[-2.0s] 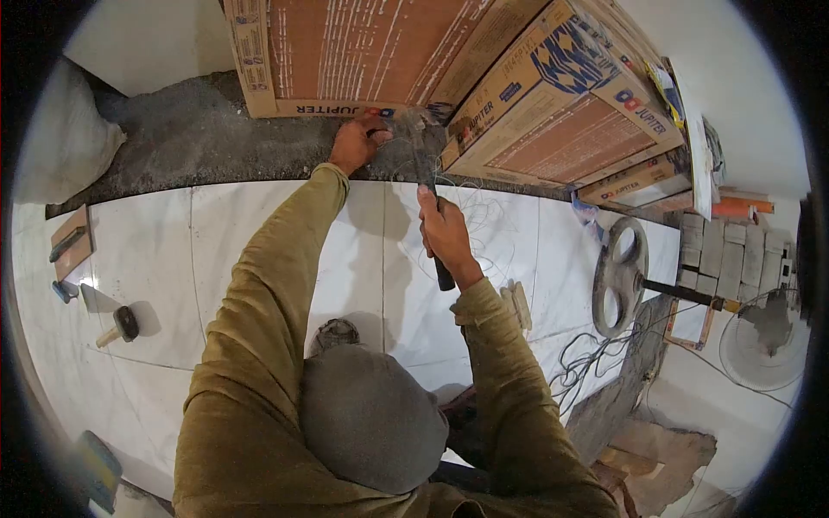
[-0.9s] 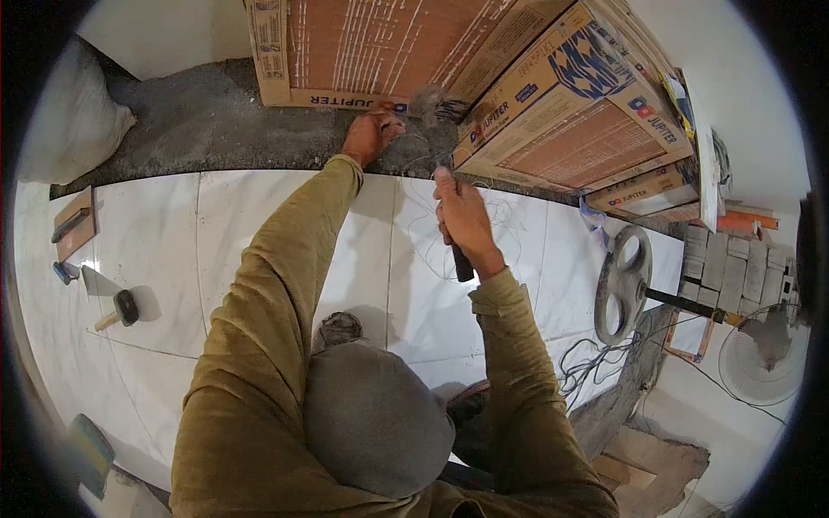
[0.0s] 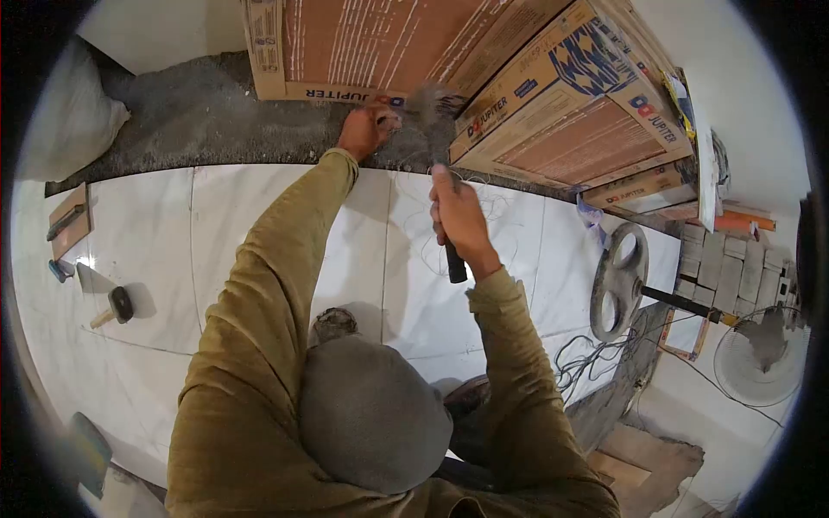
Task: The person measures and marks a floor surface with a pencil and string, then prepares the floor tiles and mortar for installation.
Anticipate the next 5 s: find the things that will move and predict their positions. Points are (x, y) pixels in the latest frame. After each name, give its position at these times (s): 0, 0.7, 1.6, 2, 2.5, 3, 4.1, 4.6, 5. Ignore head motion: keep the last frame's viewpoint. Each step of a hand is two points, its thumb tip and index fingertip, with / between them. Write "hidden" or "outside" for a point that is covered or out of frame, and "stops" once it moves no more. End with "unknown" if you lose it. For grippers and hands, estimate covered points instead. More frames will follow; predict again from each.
claw hammer with black handle: (440, 171) (440, 166) (461, 150) (451, 160) (433, 180) (442, 181) (576, 293) (565, 302) (557, 308)
right hand: (440, 168)/(437, 201) (436, 167)/(432, 201) (447, 165)/(438, 194) (440, 171)/(432, 198) (428, 175)/(423, 202) (436, 171)/(433, 208) (563, 307)/(564, 316) (553, 312)/(555, 319) (552, 314)/(554, 316)

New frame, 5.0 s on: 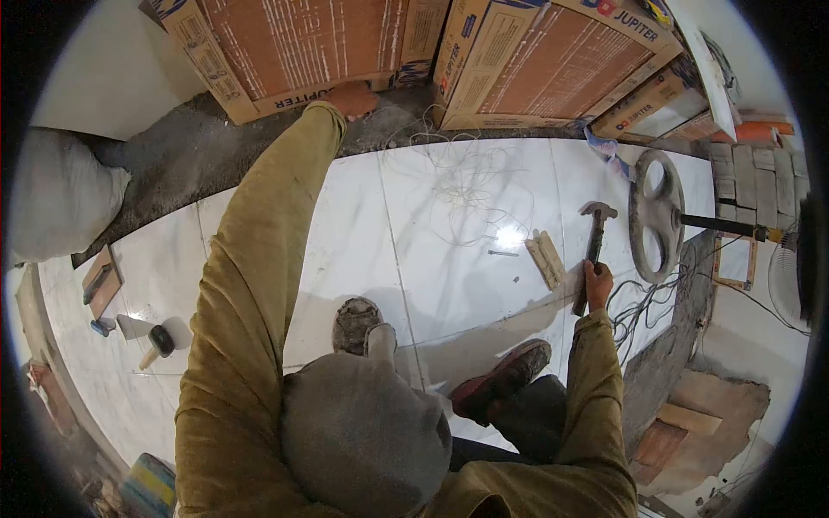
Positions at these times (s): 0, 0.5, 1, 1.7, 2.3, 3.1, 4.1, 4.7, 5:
thin white string: (464, 185) (494, 185) (472, 193) (470, 199) (470, 199) (474, 196) (471, 193) (471, 196) (484, 200)
left hand: (377, 100)/(359, 114) (375, 113)/(368, 108) (375, 127)/(372, 116) (369, 96)/(373, 99) (369, 104)/(371, 104) (370, 114)/(369, 106) (370, 107)/(371, 101) (367, 124)/(368, 112) (380, 137)/(385, 130)
right hand: (588, 262)/(592, 264) (417, 142)/(420, 123) (399, 202)/(399, 189) (399, 210)/(397, 201) (397, 234)/(400, 218) (398, 231)/(399, 219) (404, 214)/(403, 207) (408, 221)/(406, 217) (439, 184)/(433, 182)

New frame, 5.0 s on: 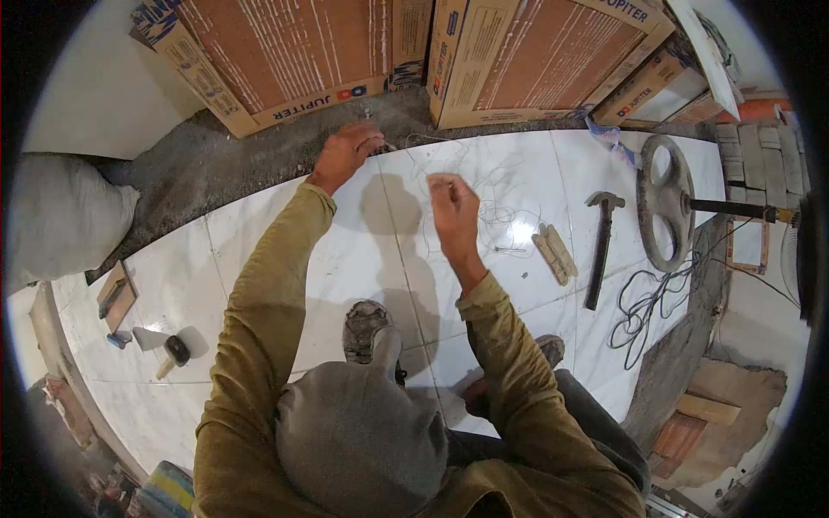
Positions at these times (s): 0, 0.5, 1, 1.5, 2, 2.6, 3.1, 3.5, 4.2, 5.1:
left hand: (377, 141)/(382, 134) (352, 104)/(355, 100) (364, 106)/(370, 98) (370, 104)/(367, 102) (369, 109)/(364, 108) (371, 104)/(365, 111) (366, 101)/(366, 105) (366, 105)/(367, 111) (363, 112)/(368, 111) (367, 113)/(368, 109)
right hand: (436, 183)/(431, 183) (410, 166)/(414, 171) (397, 172)/(398, 175) (391, 187)/(392, 191) (395, 206)/(396, 208) (397, 204)/(397, 205) (410, 187)/(410, 190) (397, 212)/(396, 210) (380, 220)/(383, 216) (403, 227)/(405, 224)

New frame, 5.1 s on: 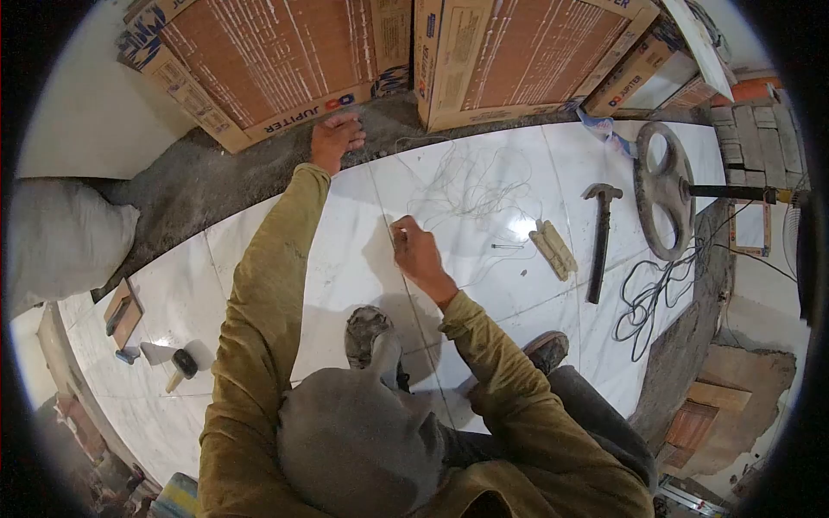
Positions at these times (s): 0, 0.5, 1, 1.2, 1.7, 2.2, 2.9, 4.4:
claw hammer with black handle: (601, 242) (601, 242) (601, 242) (601, 242) (601, 242) (601, 242) (599, 237) (380, 167)
left hand: (355, 121)/(357, 117) (350, 128)/(351, 118) (351, 121)/(354, 117) (353, 121)/(354, 116) (361, 125)/(349, 117) (360, 179)/(353, 163) (401, 269)/(410, 272) (434, 338)/(440, 329)
right hand: (397, 232)/(399, 229) (391, 255)/(397, 252) (408, 259)/(412, 254) (406, 260)/(410, 254) (444, 242)/(446, 235) (405, 293)/(411, 289) (592, 252)/(605, 252) (388, 154)/(393, 171)

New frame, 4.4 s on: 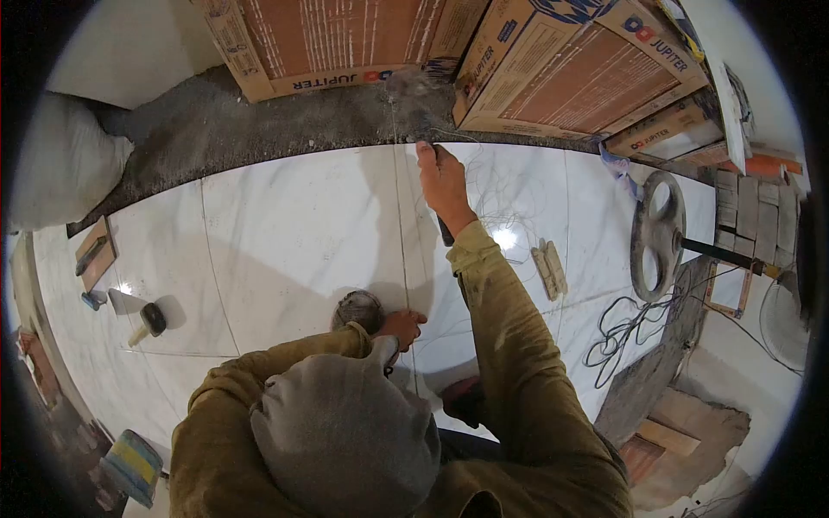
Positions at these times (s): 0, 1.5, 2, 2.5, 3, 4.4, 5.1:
claw hammer with black handle: (426, 155) (436, 152) (445, 160) (443, 159) (439, 152) (577, 314) (556, 310)
thin white string: (490, 210) (488, 212) (499, 218) (501, 212) (499, 211) (512, 221) (516, 229)
left hand: (418, 333)/(425, 325) (411, 331)/(417, 318) (411, 329)/(428, 328) (414, 330)/(422, 325) (415, 333)/(424, 327) (350, 225)/(362, 225) (402, 167)/(412, 164)
right hand: (425, 143)/(422, 160) (428, 151)/(430, 163) (434, 155)/(437, 171) (432, 154)/(435, 166) (428, 145)/(433, 157) (537, 301)/(532, 285) (522, 303)/(511, 282)

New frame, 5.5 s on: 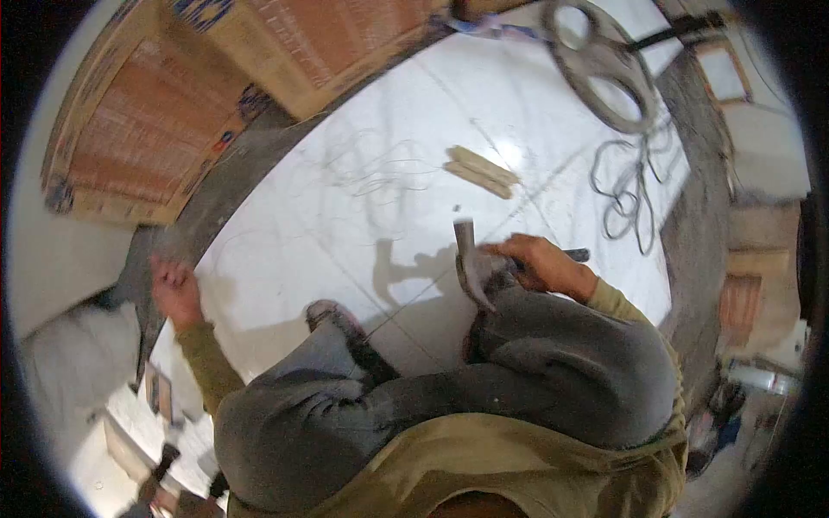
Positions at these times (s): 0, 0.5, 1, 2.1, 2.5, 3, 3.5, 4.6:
claw hammer with black handle: (512, 262) (501, 171) hidden (540, 337) (511, 398) outside outside (567, 430)
flat wooden string winder: (481, 171) (481, 171) (481, 171) (481, 171) (481, 171) (447, 372) (407, 515) (457, 358)
left hand: (159, 261)/(160, 264) (229, 255)/(224, 234) unknown
right hand: (514, 270)/(484, 249) (497, 185)/(499, 170) unknown

